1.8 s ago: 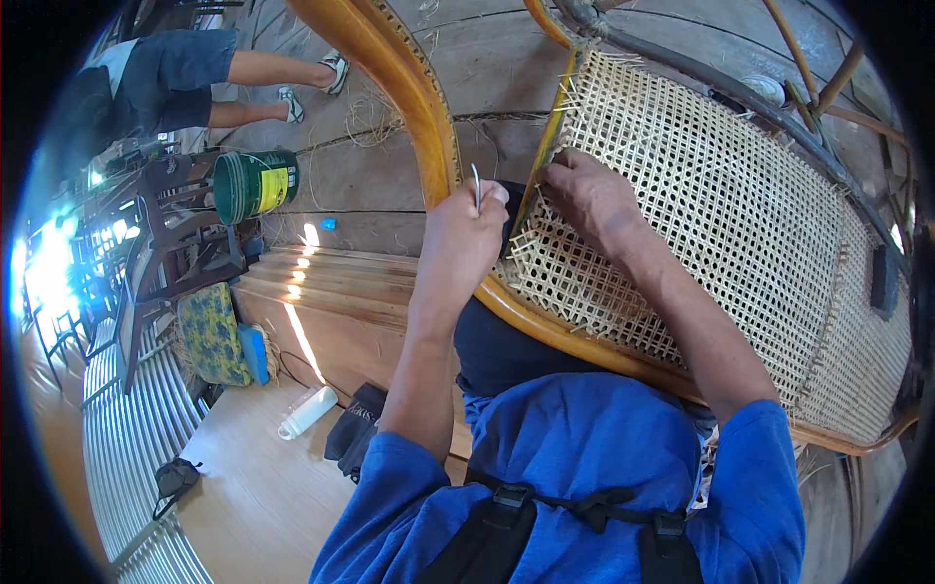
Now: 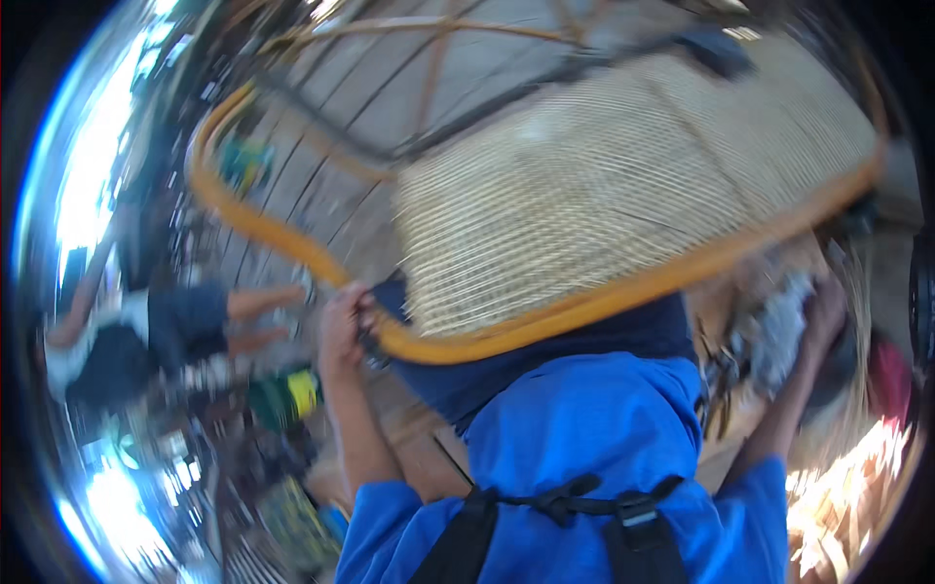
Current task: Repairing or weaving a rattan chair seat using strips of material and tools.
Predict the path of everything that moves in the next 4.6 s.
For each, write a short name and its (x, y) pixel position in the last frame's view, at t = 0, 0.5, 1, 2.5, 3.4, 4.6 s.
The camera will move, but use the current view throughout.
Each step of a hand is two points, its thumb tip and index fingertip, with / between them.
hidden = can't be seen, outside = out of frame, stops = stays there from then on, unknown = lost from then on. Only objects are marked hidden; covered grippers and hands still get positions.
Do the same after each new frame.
thin metal knife tool: hidden (418, 298) (386, 312) (415, 358) (414, 354) (417, 372)
white-tipped glue applicator stick: hidden (421, 282) (390, 288) (412, 333) (418, 326) (418, 340)
left hand: (364, 282)/(371, 291) (434, 281)/(447, 270) (394, 290)/(411, 284) (424, 345)/(436, 346) (427, 341)/(437, 339) (427, 357)/(440, 354)
right hand: (817, 277)/(816, 267) (451, 294)/(450, 284) (442, 278)/(433, 270) (435, 294)/(435, 288) (751, 328)/(754, 326) (468, 264)/(464, 264)

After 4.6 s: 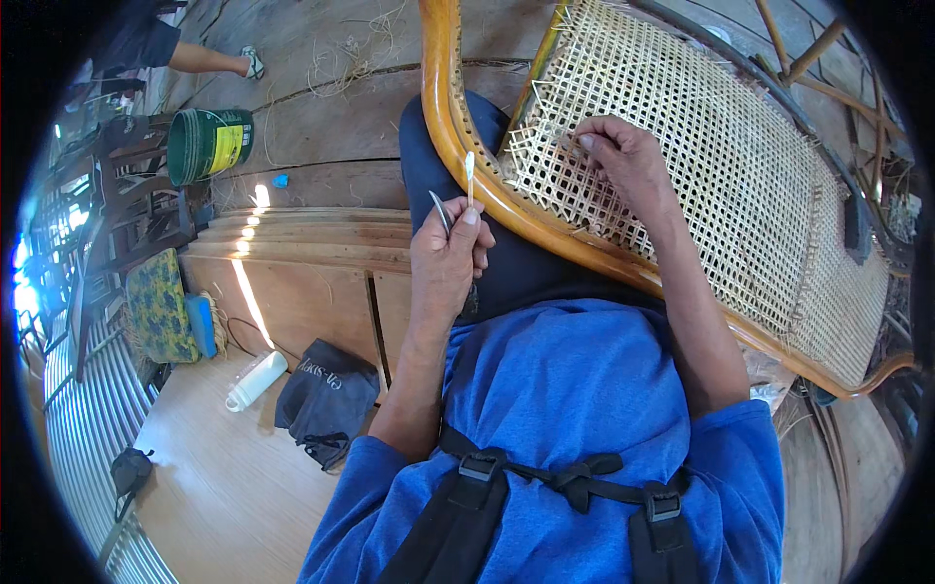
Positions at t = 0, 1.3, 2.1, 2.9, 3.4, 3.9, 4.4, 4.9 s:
thin metal knife tool: (443, 216) (448, 209) (451, 198) (463, 201) (494, 205) (486, 199) stops
white-tipped glue applicator stick: (470, 178) (464, 174) (467, 163) (479, 168) (511, 178) stops
left hand: (472, 209)/(484, 211) (477, 203)/(487, 209) (476, 193)/(486, 198) (487, 197)/(498, 207) (513, 207)/(515, 209) stops
right hand: (584, 141)/(576, 136) (561, 136)/(553, 124) (537, 148)/(531, 137) (529, 150)/(531, 142) (533, 150)/(528, 138) (532, 153)/(524, 144) (530, 149)/(524, 118) (528, 150)/(521, 117)

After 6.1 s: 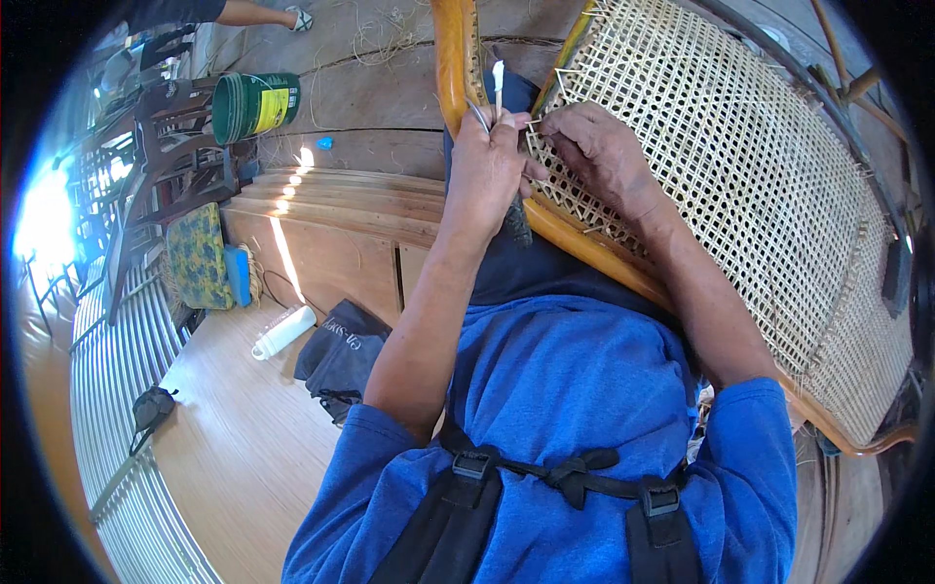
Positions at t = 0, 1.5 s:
thin metal knife tool: (482, 121) (487, 156)
white-tipped glue applicator stick: (498, 88) (514, 116)
left hand: (504, 115)/(513, 125) (524, 146)/(529, 148)

